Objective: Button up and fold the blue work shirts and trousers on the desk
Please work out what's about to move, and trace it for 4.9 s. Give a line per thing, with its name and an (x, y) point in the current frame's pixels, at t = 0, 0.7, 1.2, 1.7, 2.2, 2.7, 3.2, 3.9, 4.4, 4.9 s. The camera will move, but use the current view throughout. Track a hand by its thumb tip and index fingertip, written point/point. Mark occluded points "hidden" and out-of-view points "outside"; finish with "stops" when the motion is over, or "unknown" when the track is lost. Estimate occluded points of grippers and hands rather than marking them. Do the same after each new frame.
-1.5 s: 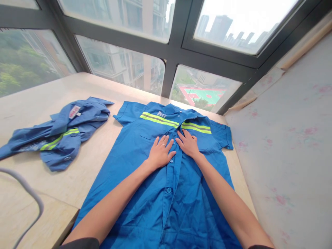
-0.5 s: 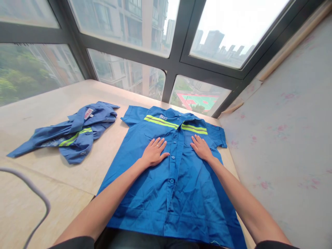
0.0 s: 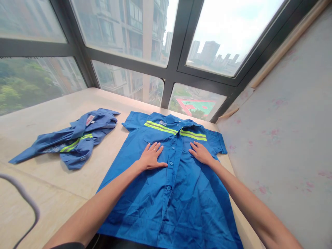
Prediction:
blue short-sleeved work shirt with yellow stripes: (170, 174) (172, 162) (172, 161) (172, 160) stops
left hand: (167, 166)/(164, 147) (171, 136)/(173, 135) (173, 136)/(175, 137) (174, 135)/(175, 136) (175, 134)/(175, 134) (175, 133)/(175, 133) (174, 134)/(175, 134) (175, 133)/(175, 134) (179, 138)/(176, 133) (173, 138)/(176, 133)
right hand: (190, 150)/(190, 144) (177, 137)/(174, 137) (178, 135)/(176, 137) (178, 135)/(176, 137) (178, 134)/(178, 136) (178, 133)/(174, 132) (177, 134)/(174, 135) stops

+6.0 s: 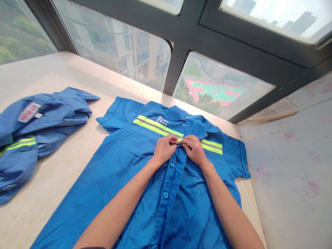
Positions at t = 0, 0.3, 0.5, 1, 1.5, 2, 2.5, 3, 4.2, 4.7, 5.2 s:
blue short-sleeved work shirt with yellow stripes: (167, 195) (167, 195) (167, 196) (167, 195) (167, 195) (167, 195) (167, 194) (167, 193) (167, 192) (165, 188) (165, 186)
left hand: (175, 146)/(179, 141) (175, 146)/(178, 141) (174, 146)/(179, 141) (175, 143)/(179, 141) (176, 143)/(179, 144) (176, 142)/(179, 144) (175, 142)/(177, 140) (173, 145)/(182, 136) (175, 141)/(172, 133) (134, 118)/(131, 111) (125, 115)/(120, 107)
right hand: (183, 143)/(178, 144) (183, 143)/(180, 142) (182, 145)/(181, 145) (179, 147)/(179, 145) (178, 146)/(179, 146) (178, 146)/(179, 147) (192, 139)/(189, 131) (203, 134)/(205, 135) (181, 128)/(175, 120) (197, 139)/(202, 133) (201, 141)/(205, 135)

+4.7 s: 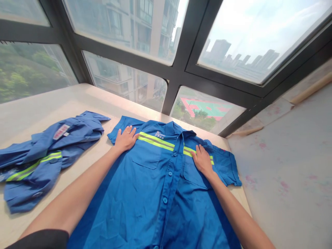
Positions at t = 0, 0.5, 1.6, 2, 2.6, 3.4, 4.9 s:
blue short-sleeved work shirt with yellow stripes: (166, 200) (166, 198) (169, 186) stops
left hand: (138, 135)/(136, 129) (131, 132)/(127, 126) (174, 136)/(176, 138) (176, 137)/(177, 137) (177, 136)/(178, 136) (176, 136)/(177, 135) (176, 139)/(177, 138)
right hand: (193, 152)/(197, 146) (196, 154)/(199, 148) (182, 138)/(176, 137) (180, 137)/(176, 137) (181, 136)/(176, 135) (180, 136)/(175, 135) (182, 137)/(175, 138)

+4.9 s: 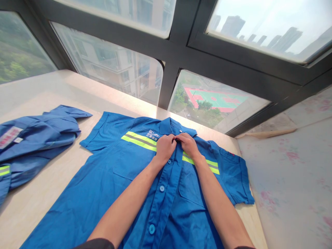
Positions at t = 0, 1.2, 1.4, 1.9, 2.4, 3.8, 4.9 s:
blue short-sleeved work shirt with yellow stripes: (160, 201) (160, 202) (159, 202) (159, 202) (159, 201) (150, 194) (152, 190)
left hand: (174, 140)/(175, 139) (172, 138)/(174, 138) (172, 138)/(172, 138) (174, 139)/(174, 138) (175, 137)/(175, 136) (173, 146)/(169, 134) (174, 146)/(170, 135)
right hand: (180, 138)/(172, 139) (176, 138)/(174, 137) (178, 137)/(175, 135) (183, 134)/(180, 132) (175, 140)/(171, 135) (200, 139)/(200, 140) (188, 125)/(193, 128)

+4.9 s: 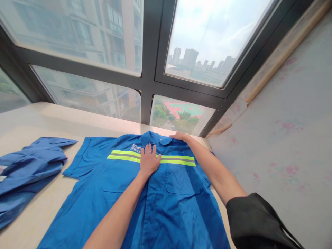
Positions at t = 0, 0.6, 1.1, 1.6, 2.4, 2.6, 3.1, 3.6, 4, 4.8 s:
blue short-sleeved work shirt with yellow stripes: (146, 201) (147, 196) (143, 194) (142, 194) (145, 197) (145, 197) (144, 199) (147, 196) (148, 193) (150, 195)
left hand: (159, 154)/(155, 145) (139, 138)/(139, 133) (129, 133)/(127, 135) (120, 130)/(118, 135) (92, 132)/(87, 132) (117, 135)/(114, 129) (133, 146)/(131, 138) (135, 134)/(134, 135) (136, 139)/(135, 134) (137, 139)/(132, 132)
right hand: (168, 135)/(173, 137) (170, 133)/(169, 135) (185, 143)/(187, 146) (196, 147)/(199, 149) (190, 152)/(191, 147) (190, 152)/(191, 147) (192, 154)/(194, 148) (194, 156)/(196, 150) (168, 141)/(164, 135) (152, 131)/(154, 129)

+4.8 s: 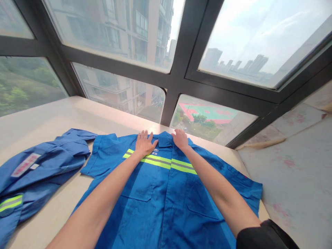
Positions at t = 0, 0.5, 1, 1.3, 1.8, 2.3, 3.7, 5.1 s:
blue short-sleeved work shirt with yellow stripes: (165, 204) (164, 203) (166, 205) (167, 205) (165, 212) (165, 212) (167, 208) (171, 211)
left hand: (157, 140)/(152, 132) (154, 140)/(152, 132) (152, 140)/(155, 137) (153, 150)/(152, 144) (156, 195)/(153, 175) (117, 197)/(114, 177) (98, 146)/(96, 149) (106, 146)/(101, 147)
right hand: (173, 133)/(175, 132) (183, 147)/(186, 140) (183, 146)/(188, 139) (184, 146)/(191, 138) (201, 189)/(203, 174) (222, 200)/(221, 185) (180, 192)/(178, 180) (142, 177)/(145, 168)

